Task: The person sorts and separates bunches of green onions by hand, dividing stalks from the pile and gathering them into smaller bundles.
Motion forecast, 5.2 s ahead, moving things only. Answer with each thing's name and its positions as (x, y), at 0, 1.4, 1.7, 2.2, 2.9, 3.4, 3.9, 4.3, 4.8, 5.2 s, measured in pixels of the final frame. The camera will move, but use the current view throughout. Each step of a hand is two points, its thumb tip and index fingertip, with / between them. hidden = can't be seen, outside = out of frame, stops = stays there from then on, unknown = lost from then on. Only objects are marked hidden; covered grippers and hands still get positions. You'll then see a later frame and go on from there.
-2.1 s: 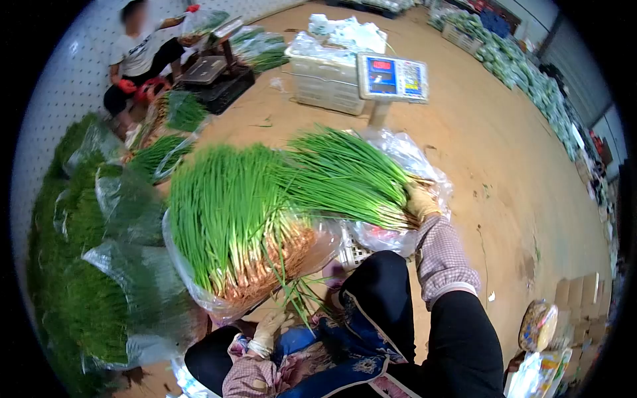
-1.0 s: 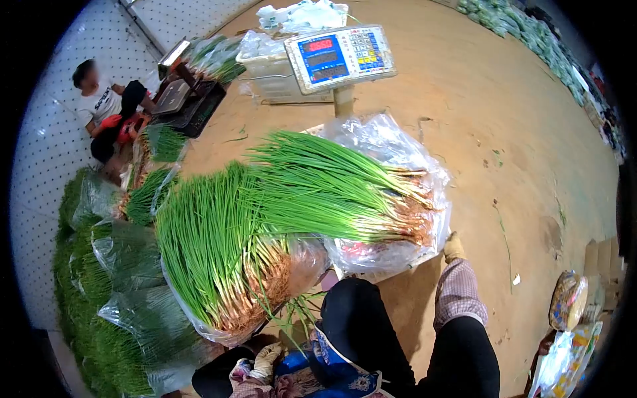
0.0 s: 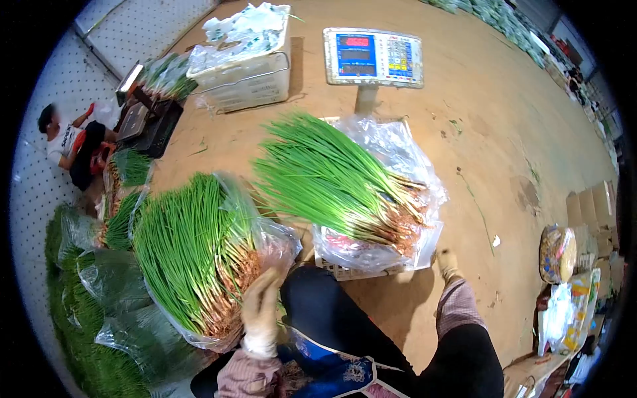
large bunch of green onions: (343, 184) (327, 183) (327, 171) (337, 176) (335, 175) (321, 177) stops
clear plastic bag: (396, 179) (397, 192) (390, 192) (396, 192) (381, 194) (357, 211) stops
small bunch of green onions: hidden hidden hidden hidden hidden hidden hidden (190, 273) (175, 312) (175, 337)
left hand: (275, 288)/(271, 275) (367, 292)/(371, 280) (370, 294)/(374, 284) (384, 264)/(371, 243) (376, 252)/(369, 239) (344, 303)/(333, 278) (212, 356)/(214, 350) (218, 348)/(220, 343) (220, 347)/(213, 340) (206, 355)/(215, 346)
right hand: (433, 252)/(439, 250) (379, 221)/(372, 193) (379, 196)/(388, 164) (401, 158)/(400, 155) (401, 170)/(403, 173) (369, 161)/(363, 155) (257, 350)/(255, 341) (221, 312)/(226, 291) (224, 354)/(212, 338) (203, 350)/(191, 332)

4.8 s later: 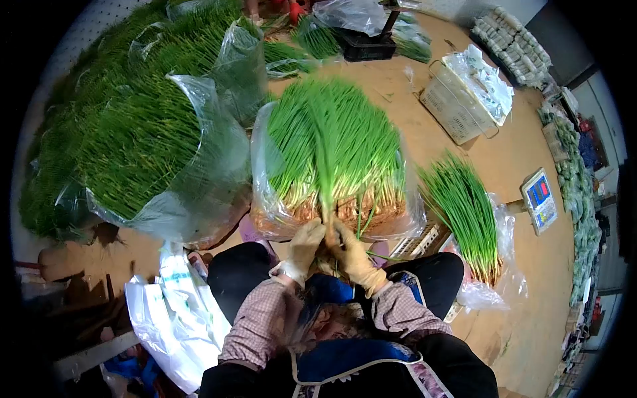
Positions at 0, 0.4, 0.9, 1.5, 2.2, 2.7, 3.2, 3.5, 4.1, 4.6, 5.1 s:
small bunch of green onions: (324, 169) (299, 185) (291, 189) (307, 193) (295, 184) (297, 173) (297, 176) (316, 184) (312, 195) (318, 193) (313, 189)
left hand: (319, 236)/(323, 225) (315, 231)/(328, 232) (307, 229)/(319, 232) (306, 229)/(324, 241) (301, 219)/(312, 226) (309, 212)/(312, 210) (308, 217)/(314, 216) (328, 226)/(331, 226) (318, 229)/(329, 232) (317, 232)/(335, 238) (313, 222)/(328, 226)
right hand: (328, 247)/(330, 223) (320, 224)/(329, 200) (339, 257)/(334, 256) (318, 225)/(319, 210) (354, 281)/(352, 274) (323, 203)/(352, 182) (388, 201)/(384, 193) (376, 225)/(381, 201) (351, 234)/(348, 230) (340, 173)/(344, 175) (374, 213)/(364, 211)

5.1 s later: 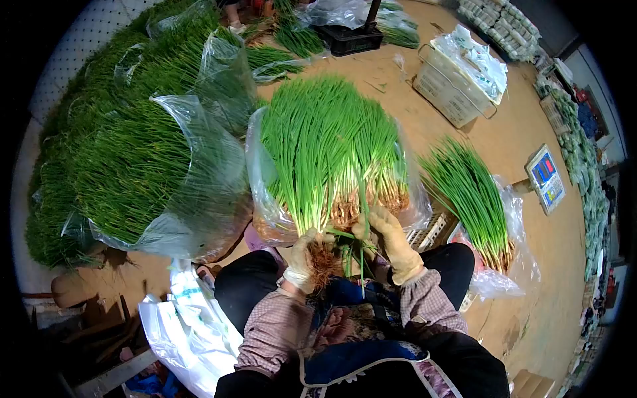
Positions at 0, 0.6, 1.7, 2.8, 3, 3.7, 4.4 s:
small bunch of green onions: (309, 194) (302, 197) (408, 165) hidden hidden hidden hidden
left hand: (312, 229)/(329, 230) (310, 231)/(325, 232) (336, 237)/(331, 227) (336, 220)/(323, 207) (319, 209)/(304, 193) (278, 179)/(274, 173) (317, 193)/(319, 193)
right hand: (373, 213)/(364, 212) (452, 194)/(444, 194) (404, 186)/(401, 183) (456, 222)/(475, 199) (403, 223)/(415, 201) (347, 196)/(356, 189) (316, 237)/(308, 214)

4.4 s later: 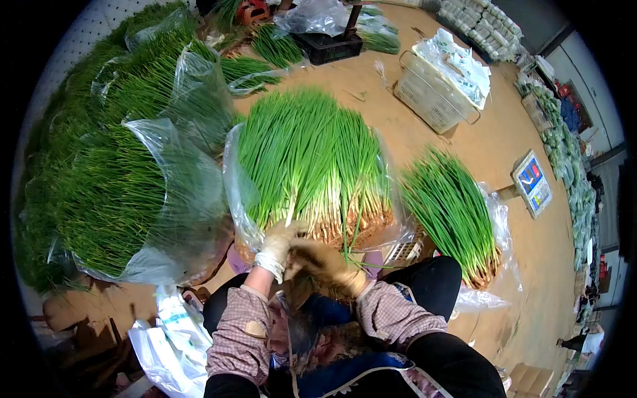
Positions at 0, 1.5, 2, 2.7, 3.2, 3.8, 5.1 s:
small bunch of green onions: (296, 189) (318, 202) (290, 222) (292, 226) (298, 232) (306, 223) (300, 219)
left hand: (298, 220)/(300, 218) (323, 244)/(331, 242) (313, 261)/(313, 253) (317, 263)/(319, 264) (319, 267)/(317, 264) (324, 266)/(328, 264) (336, 269)/(334, 267)
right hand: (300, 263)/(290, 241) (359, 258)/(348, 247) (353, 261)/(342, 259) (332, 240)/(332, 236) (327, 247)/(324, 244) (322, 242)/(319, 243) (340, 262)/(334, 258)

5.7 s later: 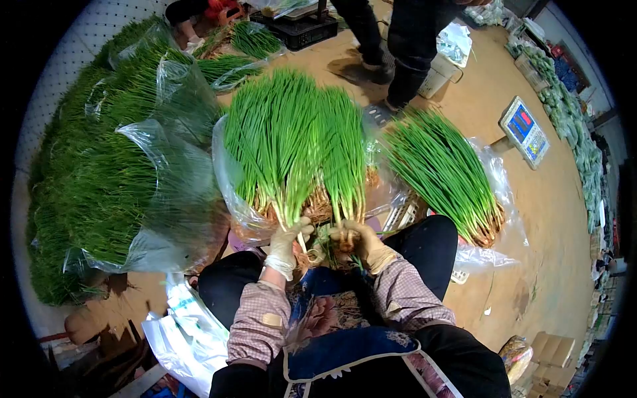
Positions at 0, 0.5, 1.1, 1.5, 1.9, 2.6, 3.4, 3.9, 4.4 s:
small bunch of green onions: (294, 184) (288, 195) (289, 196) (284, 201) (274, 175) (295, 188) (298, 186) (310, 196) (311, 197)
left hand: (297, 220)/(300, 215) (302, 236)/(308, 225) (306, 243)/(316, 239) (308, 243)/(316, 237) (310, 237)/(313, 229) (323, 235)/(322, 233) (324, 244)/(322, 233) (332, 253)/(335, 248) (335, 253)/(331, 250)
right hand: (347, 222)/(338, 228) (311, 238)/(311, 214) (306, 277)/(313, 234) (317, 249)/(317, 214) (272, 238)/(268, 229) (344, 188)/(333, 181) (295, 215)/(311, 200) (320, 219)/(321, 209) (320, 151)/(321, 136)

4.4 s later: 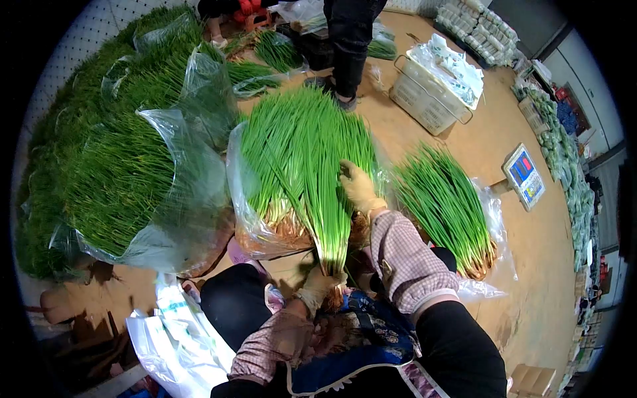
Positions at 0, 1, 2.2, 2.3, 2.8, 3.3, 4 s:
small bunch of green onions: (327, 219) (320, 212) (471, 184) (468, 192) (469, 203) hidden hidden
left hand: (345, 275)/(341, 271) (338, 264)/(338, 258) (327, 258)/(324, 258) (327, 258)/(324, 258) (299, 227)/(295, 222) (287, 223)/(278, 214) (299, 207)/(268, 182)
right hand: (342, 176)/(344, 162) (389, 153)/(390, 155) (483, 227)/(490, 207) (483, 235)/(490, 216) (470, 226)/(480, 211) (397, 204)/(394, 202) (345, 237)/(345, 223)

